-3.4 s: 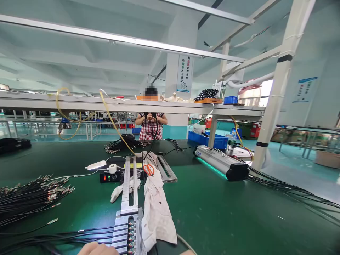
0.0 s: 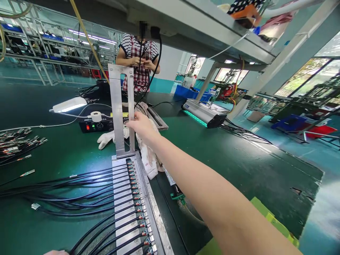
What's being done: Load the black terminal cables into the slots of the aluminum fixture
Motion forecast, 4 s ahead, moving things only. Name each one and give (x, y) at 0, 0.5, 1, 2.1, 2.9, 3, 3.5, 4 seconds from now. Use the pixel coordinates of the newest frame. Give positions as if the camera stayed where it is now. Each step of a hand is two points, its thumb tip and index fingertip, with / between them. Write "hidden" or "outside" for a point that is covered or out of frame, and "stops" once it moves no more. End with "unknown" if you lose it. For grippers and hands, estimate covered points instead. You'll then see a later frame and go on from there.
hinged aluminum slotted fixture: (133, 198) (130, 206) (132, 191) (137, 208) (138, 207) (139, 209) (144, 212) (149, 214)
bundle of black terminal cables: (80, 205) (74, 236) outside stops
pale pink cloth: (149, 157) (149, 157) (149, 157) (149, 155) (151, 179) (150, 179) (152, 181) (154, 181)
right hand: (122, 119)/(123, 117) (146, 199)/(141, 206) (138, 156)/(140, 156) (154, 185)/(154, 184) (152, 243)/outside (156, 237)/(157, 246) outside (159, 252)/outside

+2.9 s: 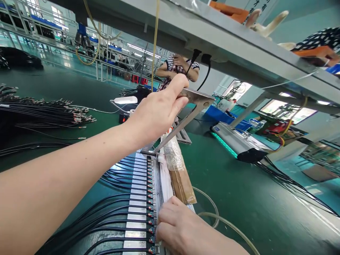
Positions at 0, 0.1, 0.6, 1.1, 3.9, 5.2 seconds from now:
hinged aluminum slotted fixture: (144, 202) (144, 204) (149, 209) (153, 214) (146, 176) (263, 173)
pale pink cloth: (165, 181) (165, 181) (163, 183) (162, 185) (194, 121) (194, 121)
left hand: (179, 98)/(185, 97) (179, 98)/(184, 96) (181, 98)/(187, 93) (183, 98)/(189, 87) unknown
right hand: (156, 232)/(164, 248) (161, 229)/(160, 237) (160, 245)/(154, 250) (160, 243)/(150, 250) unknown

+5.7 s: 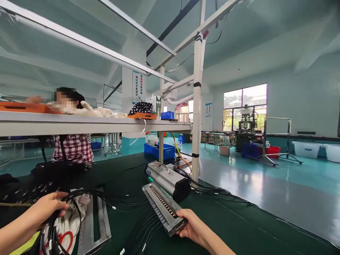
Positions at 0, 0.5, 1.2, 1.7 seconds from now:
hinged aluminum slotted fixture: (170, 222) (165, 211) stops
bundle of black terminal cables: (56, 230) (58, 247) outside outside
left hand: (68, 197)/(68, 196) (70, 209)/(67, 205) (70, 210)/(67, 211) (72, 213)/(68, 213)

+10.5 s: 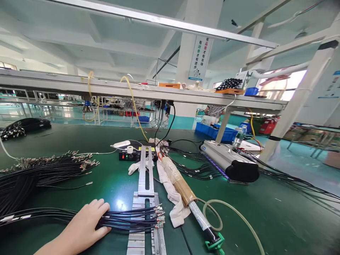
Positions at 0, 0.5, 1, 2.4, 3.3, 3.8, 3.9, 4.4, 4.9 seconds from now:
bundle of black terminal cables: (93, 220) (96, 226) (104, 218) (111, 218) (106, 215) (104, 220) (106, 218) (106, 214) (105, 212)
left hand: (102, 225)/(109, 217) (123, 224)/(126, 226) (130, 212)/(138, 212) (130, 203)/(130, 213) (133, 206)/(139, 207) (128, 202)/(129, 210) (127, 202)/(128, 211) (125, 203)/(129, 214) (126, 202)/(131, 211)

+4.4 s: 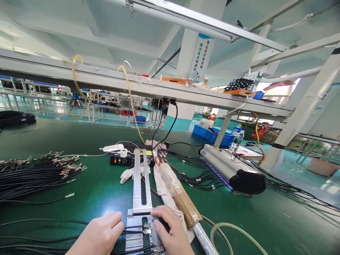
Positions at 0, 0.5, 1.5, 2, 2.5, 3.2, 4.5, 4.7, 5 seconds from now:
bundle of black terminal cables: (85, 242) (84, 239) (78, 249) outside (77, 254) outside stops
left hand: (112, 226)/(116, 239) (113, 224)/(119, 236) (117, 235)/(125, 241) (115, 252)/outside (108, 233)/(109, 249) (107, 234)/(113, 250) (108, 240)/outside (104, 242)/outside (102, 250)/outside
right hand: (157, 221)/(149, 217) (156, 224)/(146, 220) (143, 241)/(134, 235) (156, 217)/(147, 211) (156, 214)/(148, 213) (149, 235)/(141, 226) (154, 222)/(147, 218) (154, 224)/(146, 220) (153, 232)/(144, 226)

